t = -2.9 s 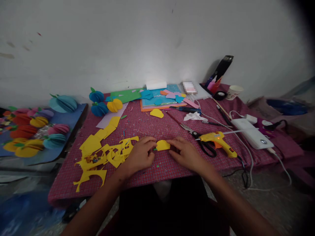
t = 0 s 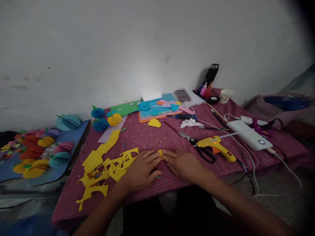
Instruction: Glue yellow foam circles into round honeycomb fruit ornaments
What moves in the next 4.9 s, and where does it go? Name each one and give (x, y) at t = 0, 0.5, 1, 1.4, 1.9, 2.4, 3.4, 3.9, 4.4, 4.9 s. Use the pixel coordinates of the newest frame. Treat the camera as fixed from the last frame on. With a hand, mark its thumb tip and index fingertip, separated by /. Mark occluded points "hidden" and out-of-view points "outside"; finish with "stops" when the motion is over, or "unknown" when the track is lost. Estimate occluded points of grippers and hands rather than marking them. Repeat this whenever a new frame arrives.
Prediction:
yellow hot glue gun: (215, 144) (215, 144) (215, 144) (215, 144) (215, 144) (211, 142) (170, 152) stops
yellow foam half-circle piece: hidden hidden (156, 123) (156, 123) (155, 126) (149, 132) (145, 138) stops
left hand: (160, 173)/(163, 160) (157, 165)/(161, 160) (152, 125)/(154, 122) (151, 125)/(154, 121) (150, 122)/(148, 126) (147, 132)/(145, 133) (143, 135)/(143, 138) stops
right hand: (169, 163)/(160, 156) (182, 165)/(175, 163) (180, 167)/(174, 165) (180, 167)/(174, 166) (182, 167)/(176, 165) (215, 149)/(217, 151) (172, 160)/(173, 161) (172, 160)/(171, 160) stops

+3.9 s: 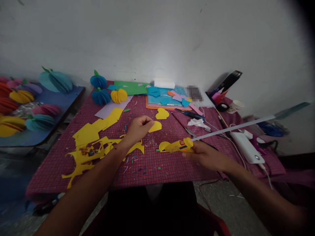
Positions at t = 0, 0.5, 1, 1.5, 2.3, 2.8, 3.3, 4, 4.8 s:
yellow hot glue gun: (180, 146) (179, 145) (178, 144) (177, 144) (176, 142) (177, 144) (177, 142) (178, 140) (185, 140)
right hand: (182, 155)/(178, 155) (181, 154)/(178, 155) (180, 154)/(176, 153) (178, 153)/(173, 150) (177, 150)/(173, 149) (178, 152)/(172, 151) (178, 150)/(172, 149) (178, 149)/(171, 145) (184, 148)/(178, 145)

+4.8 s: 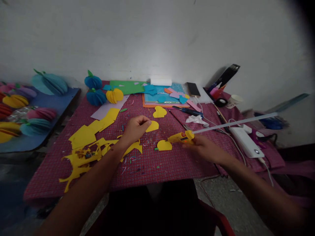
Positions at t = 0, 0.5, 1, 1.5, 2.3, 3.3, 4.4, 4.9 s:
yellow hot glue gun: (183, 138) (186, 139) (189, 142) (189, 144) (183, 146) (176, 145) (196, 142) (220, 142)
right hand: (182, 146)/(176, 143) (186, 148)/(180, 144) (190, 151)/(184, 149) (190, 153)/(185, 151) (185, 154)/(181, 153) (178, 155)/(175, 155) (195, 152)/(192, 152) (219, 147)/(222, 153)

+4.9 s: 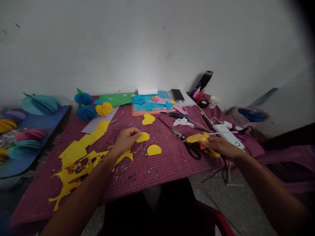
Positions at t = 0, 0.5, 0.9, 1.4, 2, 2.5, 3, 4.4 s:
yellow foam half-circle piece: (143, 137) (149, 144) (155, 147) (153, 147) (154, 148) stops
left hand: (141, 133)/(140, 136) (149, 141)/(148, 141) (156, 143)/(154, 143) (153, 143)/(153, 143) (152, 146)/(153, 147) (152, 147)/(152, 147) (151, 147)/(152, 148) (151, 153)/(152, 151)

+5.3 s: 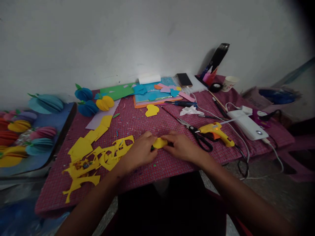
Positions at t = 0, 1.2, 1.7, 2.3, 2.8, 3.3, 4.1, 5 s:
yellow hot glue gun: (216, 130) (216, 130) (216, 130) (216, 130) (216, 130) (216, 130) (226, 123) (168, 139)
yellow foam half-circle piece: hidden hidden hidden hidden (151, 111) (150, 111) (148, 133) (146, 131)
left hand: (155, 148)/(158, 147) (156, 149)/(157, 152) (158, 161)/(160, 147) (157, 165)/(161, 146) (152, 132)/(154, 128) (149, 114)/(148, 116) (147, 130)/(149, 124) (145, 130)/(149, 130)
right hand: (164, 145)/(159, 140) (165, 146)/(164, 151) (168, 151)/(161, 143) (169, 158)/(160, 145) (170, 157)/(161, 143) (181, 152)/(173, 148) (223, 133)/(222, 136) (167, 149)/(167, 150)

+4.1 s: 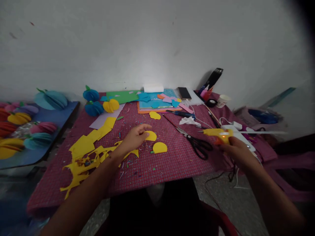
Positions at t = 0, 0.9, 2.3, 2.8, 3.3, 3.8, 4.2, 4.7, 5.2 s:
yellow hot glue gun: (220, 134) (170, 143) (169, 145) (169, 146) (169, 146) (169, 146) (171, 147) (174, 147) (181, 148)
right hand: (218, 143)/(217, 146) (169, 152)/(168, 154) (168, 154)/(166, 155) (168, 154)/(167, 155) (169, 155)/(170, 157) (169, 155)/(168, 156) (170, 157)/(171, 159) (173, 156)/(173, 160) (180, 157)/(179, 157)

